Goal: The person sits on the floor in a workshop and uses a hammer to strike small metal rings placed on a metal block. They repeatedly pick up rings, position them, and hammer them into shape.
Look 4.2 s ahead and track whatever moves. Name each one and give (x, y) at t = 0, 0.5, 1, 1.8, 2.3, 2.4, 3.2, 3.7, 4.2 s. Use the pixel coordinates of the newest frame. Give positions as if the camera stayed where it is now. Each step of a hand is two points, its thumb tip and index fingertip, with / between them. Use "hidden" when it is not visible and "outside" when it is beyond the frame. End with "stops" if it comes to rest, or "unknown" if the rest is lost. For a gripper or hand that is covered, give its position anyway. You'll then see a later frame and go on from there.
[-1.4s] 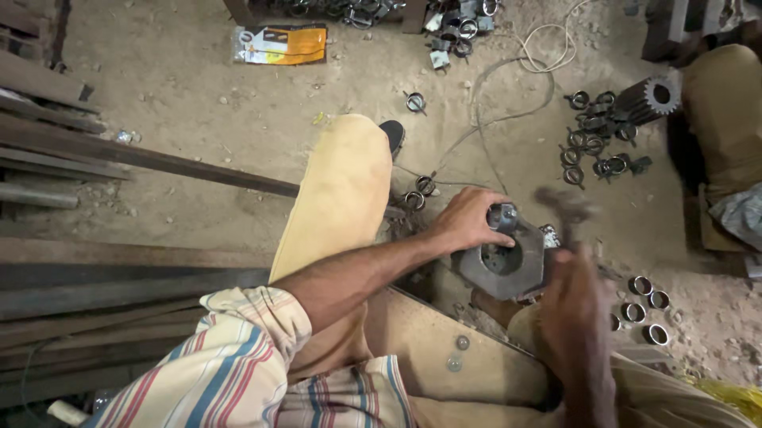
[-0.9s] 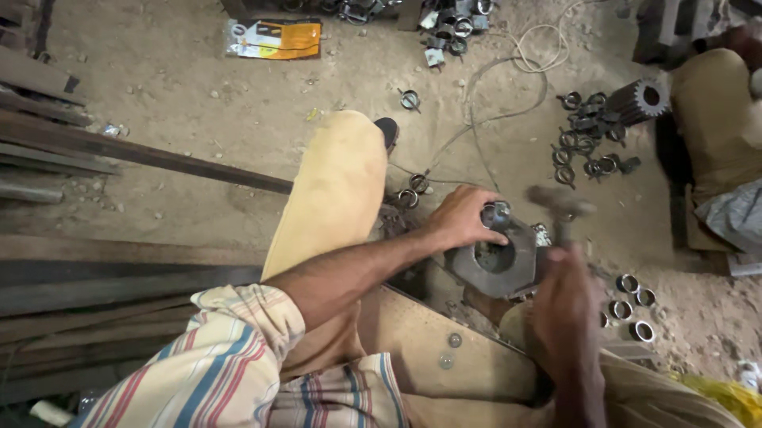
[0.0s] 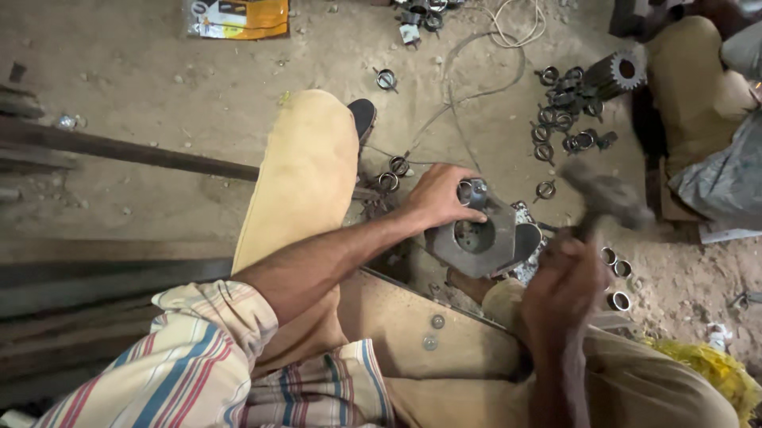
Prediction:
hammer: (596, 209) (518, 211) (509, 218) (506, 212) (505, 212) (505, 210) (506, 211) (503, 212) (514, 215)
metal ring with tab: (473, 193) (463, 159) (466, 176) (478, 179) (481, 179) (481, 181) (482, 179) (474, 183) (473, 182)
left hand: (483, 219)/(478, 179) (484, 177)/(470, 144) (465, 159)/(468, 157) (484, 177)/(486, 163) (492, 193)/(493, 163) (494, 196)/(494, 160) (503, 203)/(492, 156) (487, 211)/(473, 153) (492, 210)/(479, 152)
right hand: (562, 244)/(552, 243) (526, 234)/(527, 236) (509, 233)/(513, 239) (504, 230)/(507, 243) (503, 229)/(508, 239) (506, 227)/(511, 238) (508, 231)/(512, 237) (497, 240)/(529, 222) (517, 237)/(527, 216)

